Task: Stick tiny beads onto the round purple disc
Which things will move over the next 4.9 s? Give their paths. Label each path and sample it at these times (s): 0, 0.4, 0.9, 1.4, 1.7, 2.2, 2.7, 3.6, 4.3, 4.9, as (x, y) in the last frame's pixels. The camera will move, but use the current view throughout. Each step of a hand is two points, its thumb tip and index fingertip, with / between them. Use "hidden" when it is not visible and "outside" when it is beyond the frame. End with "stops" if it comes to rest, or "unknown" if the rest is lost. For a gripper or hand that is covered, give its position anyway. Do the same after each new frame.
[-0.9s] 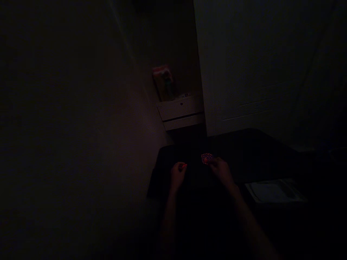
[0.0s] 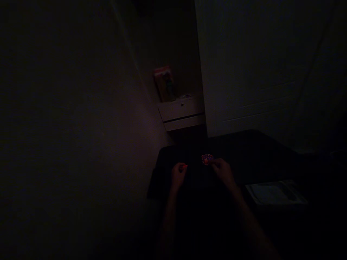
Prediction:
small red-orange beaded piece: (185, 167) (185, 167) (189, 166) (192, 166) stops
left hand: (186, 166)/(186, 166) (186, 167)/(187, 166) (190, 168)/(190, 165) (192, 167)/(193, 165) (192, 168)/(193, 167) (192, 168)/(193, 167) (193, 168)/(193, 168) (191, 168)/(191, 168) (193, 169)/(194, 168) (190, 168)/(190, 167)
right hand: (212, 164)/(208, 162) (201, 166)/(199, 165) (193, 167)/(190, 167) (194, 167)/(193, 169) (194, 167)/(194, 169) (193, 168)/(194, 170) (193, 168)/(194, 170) (193, 169)/(190, 169) (193, 168)/(195, 170) (193, 169)/(194, 170)

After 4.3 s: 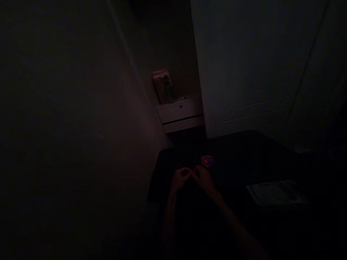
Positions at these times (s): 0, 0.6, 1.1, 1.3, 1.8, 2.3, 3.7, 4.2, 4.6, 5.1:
small red-orange beaded piece: (191, 170) (191, 172) (187, 170) (186, 169) (191, 175) (191, 179) (189, 174) (190, 172) (189, 171) (190, 175)
left hand: (192, 173)/(192, 172) (189, 172)/(189, 171) (189, 170)/(188, 170) (188, 169)/(188, 169) (192, 175)/(192, 175) (193, 180)/(192, 180) (190, 174)/(189, 174) (192, 172)/(191, 173) (190, 171)/(189, 170) (193, 176)/(189, 173)
right hand: (192, 172)/(194, 174) (192, 173)/(193, 174) (195, 169)/(194, 171) (194, 167)/(194, 171) (197, 174)/(198, 178) (200, 178)/(198, 181) (192, 175)/(195, 179) (195, 173)/(195, 177) (192, 173)/(195, 176) (197, 177)/(194, 174)

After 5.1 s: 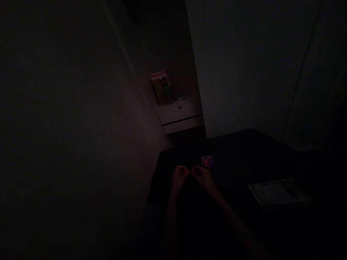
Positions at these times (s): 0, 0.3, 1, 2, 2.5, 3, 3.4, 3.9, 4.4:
left hand: (190, 172)/(186, 169) (190, 169)/(188, 169) (192, 171)/(189, 170) (191, 173)/(189, 172) (190, 173)/(190, 175) (184, 175)/(185, 176) stops
right hand: (193, 172)/(190, 170) (193, 171)/(191, 170) (195, 173)/(193, 171) (193, 172)/(195, 176) (197, 176)/(195, 175) (191, 179)/(189, 178) (191, 179)/(189, 179) (190, 178)/(189, 178) (191, 178)/(189, 175)

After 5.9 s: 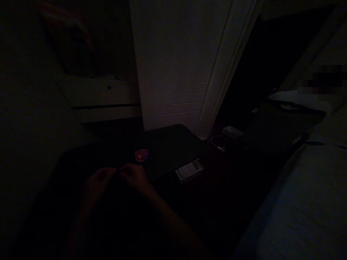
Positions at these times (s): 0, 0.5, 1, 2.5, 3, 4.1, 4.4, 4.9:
right hand: (121, 175)/(119, 172) (122, 175)/(120, 172) (120, 176)/(120, 173) (119, 173)/(120, 174) (118, 172)/(121, 174) (120, 170)/(119, 173) (116, 173)/(121, 176) (124, 168)/(123, 173)

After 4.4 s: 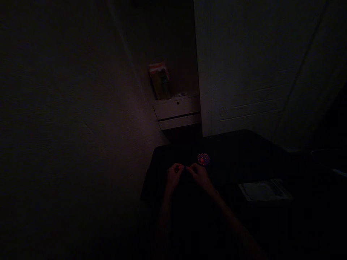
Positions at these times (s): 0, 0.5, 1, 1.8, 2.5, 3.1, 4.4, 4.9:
small red-orange beaded piece: (182, 168) (182, 168) (187, 170) (182, 173) (180, 172) (179, 173) (179, 173) (197, 166)
left hand: (183, 167)/(183, 167) (184, 167)/(184, 168) (190, 169)/(189, 170) (185, 172)/(184, 173) (181, 172)/(180, 172) (181, 172)/(181, 173) (181, 172)/(180, 173) (196, 160)/(198, 161)
right hand: (187, 167)/(189, 172) (192, 166)/(190, 169) (194, 169)/(196, 173) (197, 167)/(194, 168) (199, 169)/(197, 168) (198, 170)/(198, 169) (199, 170)/(197, 169) (206, 164)/(202, 160)

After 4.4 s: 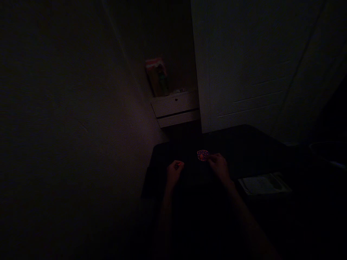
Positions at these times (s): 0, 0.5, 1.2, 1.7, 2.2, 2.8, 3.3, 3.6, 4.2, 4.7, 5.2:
small red-orange beaded piece: (181, 164) (212, 147) (235, 130) (235, 134) (238, 138) (232, 146) (231, 148) (232, 140) (236, 141) (233, 146) (231, 136)
left hand: (184, 163)/(183, 164) (211, 137)/(211, 141) (242, 124)/(238, 140) (238, 134)/(235, 137) (244, 136)/(239, 144) (233, 147)/(232, 148) (232, 139)/(230, 143) (231, 132)/(230, 134) (237, 132)/(234, 136) (233, 139)/(232, 141) (233, 129)/(230, 132)
right hand: (209, 159)/(206, 158) (229, 143)/(221, 138) (243, 133)/(234, 133) (240, 137)/(233, 135) (243, 142)/(241, 142) (235, 147)/(235, 147) (242, 141)/(240, 142) (248, 122)/(242, 128) (263, 118)/(256, 130) (253, 130)/(244, 135) (249, 121)/(239, 127)

